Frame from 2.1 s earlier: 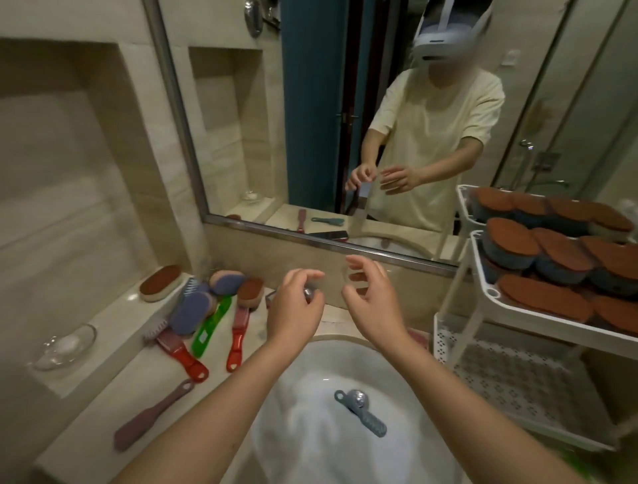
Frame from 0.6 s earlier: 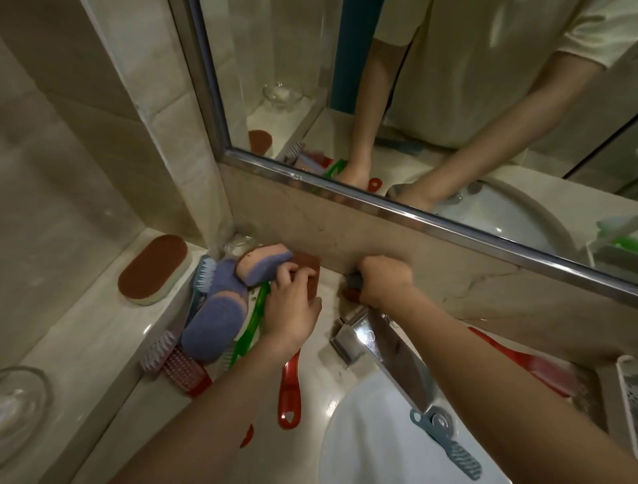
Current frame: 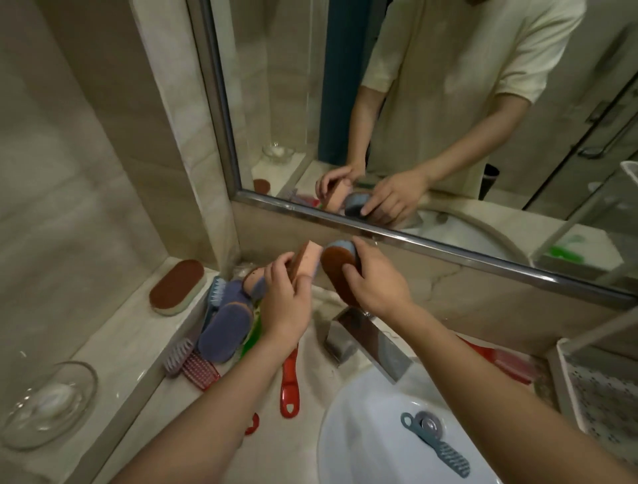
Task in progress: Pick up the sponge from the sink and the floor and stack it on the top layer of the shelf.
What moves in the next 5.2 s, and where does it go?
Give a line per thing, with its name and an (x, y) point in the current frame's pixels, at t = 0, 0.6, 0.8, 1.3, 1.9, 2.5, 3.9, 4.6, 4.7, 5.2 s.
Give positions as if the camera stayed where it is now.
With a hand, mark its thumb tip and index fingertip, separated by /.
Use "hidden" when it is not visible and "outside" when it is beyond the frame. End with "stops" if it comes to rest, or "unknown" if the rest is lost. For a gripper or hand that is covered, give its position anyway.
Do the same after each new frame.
peach sponge with brown and purple faces: (305, 262) (466, 296) (582, 318) outside outside outside outside stops
dark gray sponge with brown top: (340, 267) (482, 294) (561, 309) outside outside outside outside stops
peach sponge with brown and purple faces: (225, 332) (225, 332) (225, 332) (225, 332) (225, 332) (225, 332) (225, 332) (225, 332) (225, 332) (231, 315)
left hand: (302, 270)/(292, 254) (456, 291)/(471, 271) (603, 296)/(575, 277) outside outside outside (525, 391)/(550, 352) (237, 343)/(238, 314) (234, 339)/(233, 310) (241, 335)/(219, 296)
right hand: (346, 263)/(351, 236) (546, 292)/(528, 298) outside outside outside outside (618, 417)/(602, 356) (282, 326)/(276, 291) (274, 318)/(269, 286) (259, 294)/(259, 267)

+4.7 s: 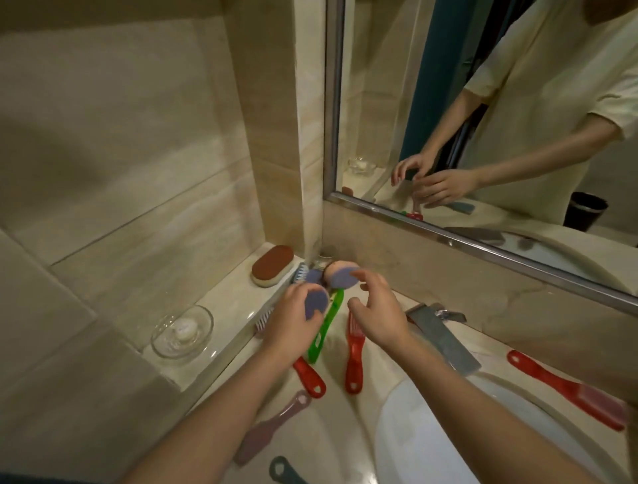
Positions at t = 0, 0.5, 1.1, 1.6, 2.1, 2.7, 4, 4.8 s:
peach sponge with brown and purple faces: (315, 300) (311, 297) (309, 294) (328, 276) (465, 284) outside outside outside
peach sponge with brown and purple faces: (341, 274) (337, 275) (339, 279) (369, 269) (516, 289) outside outside outside
left hand: (319, 309)/(320, 286) (318, 313)/(304, 278) (315, 301)/(299, 275) (312, 253)/(318, 259) (467, 268)/(462, 267) outside outside outside
right hand: (354, 297)/(352, 271) (337, 281)/(340, 259) (345, 281)/(339, 266) (380, 288)/(383, 263) (539, 306)/(536, 306) outside outside outside

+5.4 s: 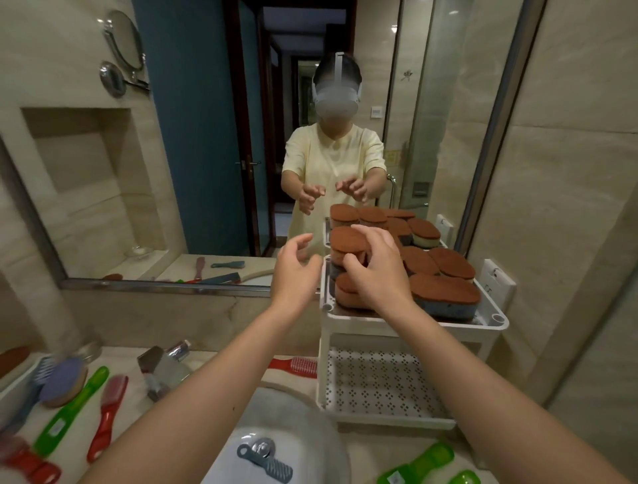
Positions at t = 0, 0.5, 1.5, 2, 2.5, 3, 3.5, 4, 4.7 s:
yellow sponge with brown top: (10, 365) (10, 365) (10, 365) (3, 369) outside (31, 339) (117, 299) (186, 277) (317, 246)
peach sponge with brown and purple faces: (63, 381) (63, 381) (63, 381) (60, 375) (65, 371) (59, 356) (133, 324) (217, 295) (365, 254)
left hand: (318, 253)/(311, 232) (169, 317)/(171, 298) outside (1, 380)/outside (1, 380)/outside (20, 345)/(9, 339) (107, 308)/(98, 299) (180, 282)/(172, 268) (326, 265)/(302, 226)
right hand: (349, 252)/(352, 224) (203, 315)/(199, 290) (22, 384)/(40, 359) (35, 389)/(63, 363) (41, 373)/(70, 362) (72, 352)/(63, 343) (147, 320)/(137, 308) (203, 316)/(219, 277) (350, 274)/(372, 236)

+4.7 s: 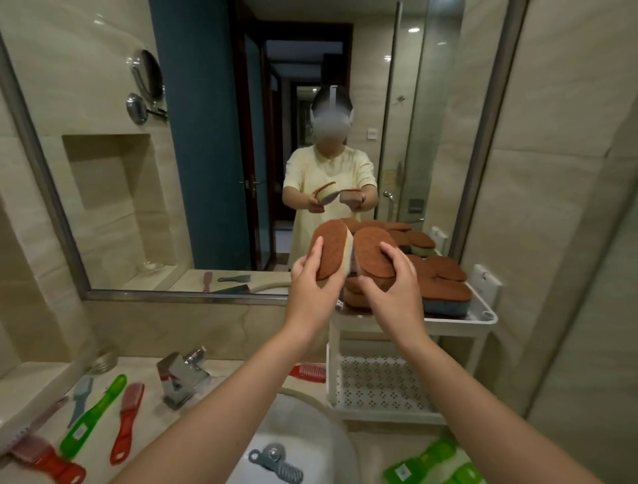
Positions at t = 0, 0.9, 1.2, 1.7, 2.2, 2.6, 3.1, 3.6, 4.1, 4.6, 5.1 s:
yellow sponge with brown top: (332, 251) (432, 237) (430, 242) (423, 254) (423, 257) (423, 257) (423, 257) hidden hidden hidden hidden
peach sponge with brown and purple faces: (374, 256) (465, 245) (458, 250) (451, 255) (453, 259) (453, 259) (453, 259) hidden hidden hidden hidden
left hand: (341, 267)/(319, 234) (449, 255)/(428, 239) (444, 257)/(423, 244) (434, 263)/(410, 251) (432, 250)/(414, 243) (355, 274)/(356, 268) (201, 396)/(201, 377) outside unknown
right hand: (361, 274)/(379, 242) (451, 254)/(468, 232) (448, 256)/(461, 239) (443, 260)/(458, 244) (454, 249)/(467, 237) (387, 268)/(385, 248) (235, 389)/(227, 359) outside unknown

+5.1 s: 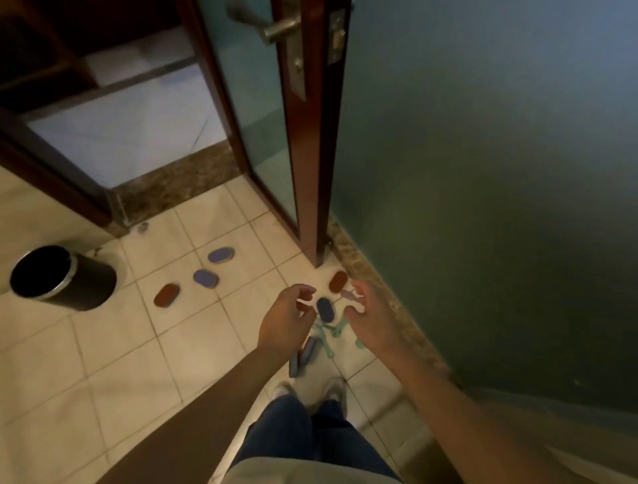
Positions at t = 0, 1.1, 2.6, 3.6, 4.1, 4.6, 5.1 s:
blue-gray sponge with brown and purple faces: (294, 364) (294, 364) (297, 349) (347, 293) (432, 263) (592, 354) outside
dark gray sponge with brown top: (310, 350) (310, 350) (313, 343) (379, 290) (476, 263) outside hidden
left hand: (312, 308)/(316, 291) (292, 351)/(291, 339) (296, 341)/(290, 332) (370, 267)/(346, 281) (468, 241)/(447, 253) outside/(604, 348) outside
right hand: (345, 305)/(349, 283) (306, 339)/(313, 326) (315, 338)/(322, 332) (400, 279)/(399, 280) (493, 252)/(493, 257) outside unknown

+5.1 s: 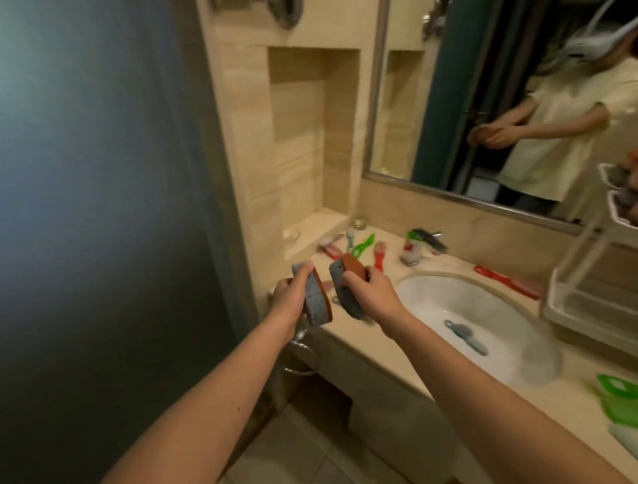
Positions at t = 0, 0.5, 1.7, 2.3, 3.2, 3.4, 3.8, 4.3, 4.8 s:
blue-gray sponge with brown and purple faces: (314, 293) (509, 249) outside outside outside hidden hidden hidden hidden
dark gray sponge with brown top: (350, 284) (553, 259) outside outside outside hidden hidden hidden hidden
left hand: (309, 262)/(310, 281) (498, 217)/(481, 233) outside outside (457, 219)/(458, 202) (376, 245)/(374, 229) (205, 344)/(196, 326) outside outside
right hand: (342, 276)/(348, 275) (537, 248)/(530, 249) outside outside (491, 224)/(488, 193) (404, 245)/(399, 214) (232, 339)/(224, 297) outside outside

